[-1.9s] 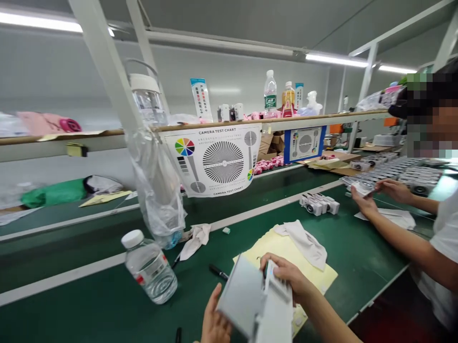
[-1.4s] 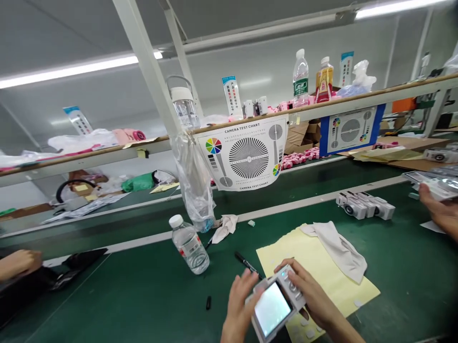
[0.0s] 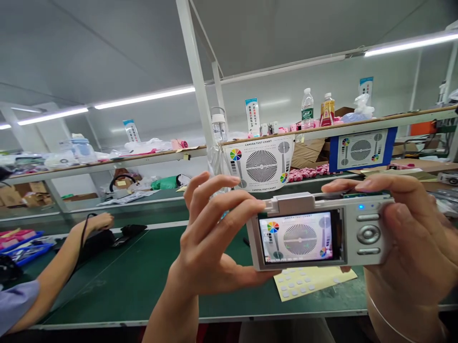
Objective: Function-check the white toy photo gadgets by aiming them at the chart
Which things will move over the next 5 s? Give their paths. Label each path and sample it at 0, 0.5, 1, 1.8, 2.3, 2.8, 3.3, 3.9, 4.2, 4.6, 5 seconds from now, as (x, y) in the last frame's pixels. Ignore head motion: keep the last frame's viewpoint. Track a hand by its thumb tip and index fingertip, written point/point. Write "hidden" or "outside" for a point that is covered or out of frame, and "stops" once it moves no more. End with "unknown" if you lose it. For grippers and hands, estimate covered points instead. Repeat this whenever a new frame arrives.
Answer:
white toy camera: (318, 232) (313, 236) (307, 234) (308, 233) (292, 222) (273, 241) (273, 236) (273, 245) stops
left hand: (286, 254)/(268, 210) (281, 257)/(262, 216) (279, 259)/(257, 212) (279, 252)/(259, 210) (267, 232)/(255, 215) (250, 242)/(246, 247) (261, 249)/(261, 229) (260, 257)/(262, 237) (260, 259)/(262, 237) (262, 260)/(264, 240) (262, 260)/(264, 240)
right hand: (388, 200)/(366, 192) (379, 203)/(360, 195) (370, 202)/(352, 194) (368, 206)/(352, 194) (339, 212)/(327, 200) (298, 252)/(286, 235) (281, 233)/(280, 226) (281, 239)/(281, 237) stops

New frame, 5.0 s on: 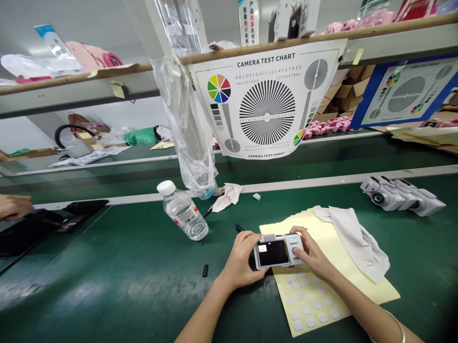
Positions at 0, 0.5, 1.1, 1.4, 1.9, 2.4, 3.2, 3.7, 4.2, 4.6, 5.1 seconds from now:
white toy camera: (279, 252) (276, 249) (279, 250) (280, 251) (280, 252) (289, 282) outside outside outside outside outside
left hand: (261, 265)/(265, 239) (259, 265)/(260, 237) (262, 265)/(264, 239) (263, 265)/(265, 239) (265, 266)/(266, 240) (264, 301)/(262, 256) outside/(297, 323) unknown
right hand: (289, 245)/(288, 236) (294, 252)/(286, 231) (291, 248)/(289, 233) (289, 244)/(287, 232) (287, 243)/(283, 235) (339, 301)/(304, 250) unknown

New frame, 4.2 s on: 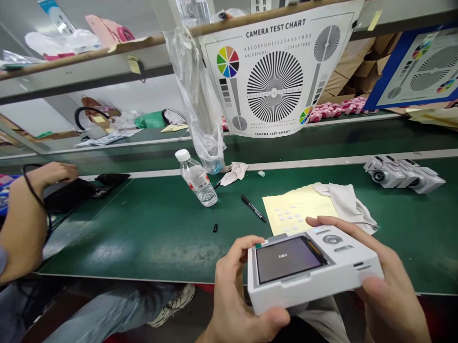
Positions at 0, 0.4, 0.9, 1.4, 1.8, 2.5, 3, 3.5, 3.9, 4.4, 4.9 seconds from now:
white toy camera: (311, 265) (299, 258) (305, 261) (316, 271) (302, 266) (292, 258) (287, 246) (275, 231) (275, 229) (271, 235) (289, 250)
left hand: (293, 324)/(260, 236) (317, 288)/(252, 220) (260, 259)/(259, 255) (258, 270)/(262, 274) (276, 285)/(266, 243) (273, 285)/(260, 238) (280, 276)/(265, 240) (271, 246)/(257, 229) (271, 242)/(261, 226) (260, 246)/(251, 231) (284, 269)/(268, 237)
right hand: (362, 273)/(317, 221) (327, 248)/(292, 212) (333, 278)/(328, 253) (354, 285)/(352, 268) (350, 279)/(316, 220) (342, 277)/(313, 212) (321, 246)/(299, 208) (303, 221)/(294, 206) (295, 217)/(292, 222) (299, 219)/(304, 224) (322, 227)/(297, 224)

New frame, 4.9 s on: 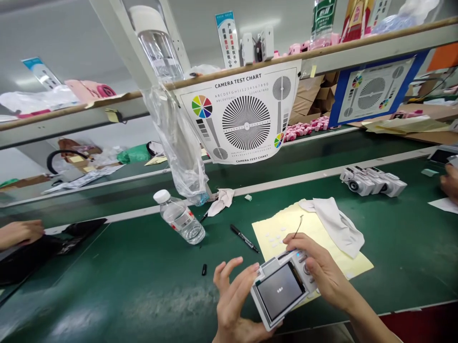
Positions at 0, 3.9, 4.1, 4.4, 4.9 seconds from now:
white toy camera: (284, 286) (151, 238) stops
white toy camera: (354, 181) hidden hidden (234, 280) (245, 264)
right hand: (307, 258)/(285, 256) (320, 242)/(317, 237) (305, 251)/(304, 248) (291, 251)/(292, 247) (291, 250)/(292, 247)

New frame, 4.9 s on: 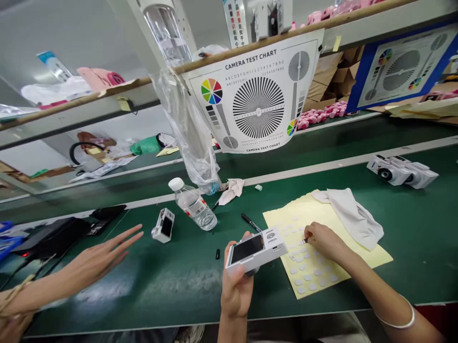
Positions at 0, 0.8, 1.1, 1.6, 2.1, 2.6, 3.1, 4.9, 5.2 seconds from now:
white toy camera: (255, 251) (263, 265) (263, 270) (266, 286) (286, 280) (305, 299) (302, 305) (308, 299) (307, 300)
small black memory card: (306, 239) (303, 267) hidden hidden hidden hidden hidden hidden hidden
left hand: (241, 262)/(235, 243) (253, 292)/(233, 251) (261, 299)/(234, 257) (280, 321)/(239, 278) (265, 318)/(253, 261) (291, 342)/(264, 281) outside/(265, 308) (300, 332)/(277, 261) outside/(279, 268)
right hand: (303, 239)/(303, 236) (302, 274)/(313, 278) (300, 272)/(314, 277) (300, 268)/(305, 268) (323, 291)/(301, 248) (345, 296)/(324, 265) (340, 320)/(315, 248) (384, 329)/(310, 271) (382, 296)/(308, 271)

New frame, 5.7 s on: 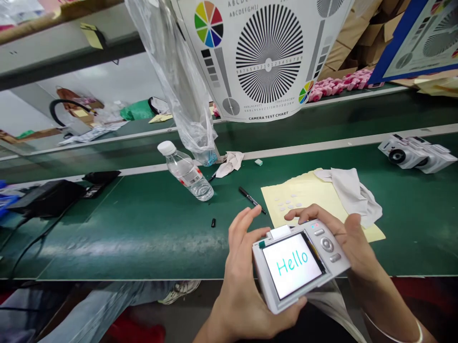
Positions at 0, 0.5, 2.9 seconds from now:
white toy camera: (301, 263) (300, 220) (299, 179)
left hand: (300, 295)/(275, 235) (300, 252)/(276, 197) unknown
right hand: (349, 211)/(303, 228) (344, 205)/(302, 191) (323, 161)/(324, 142)

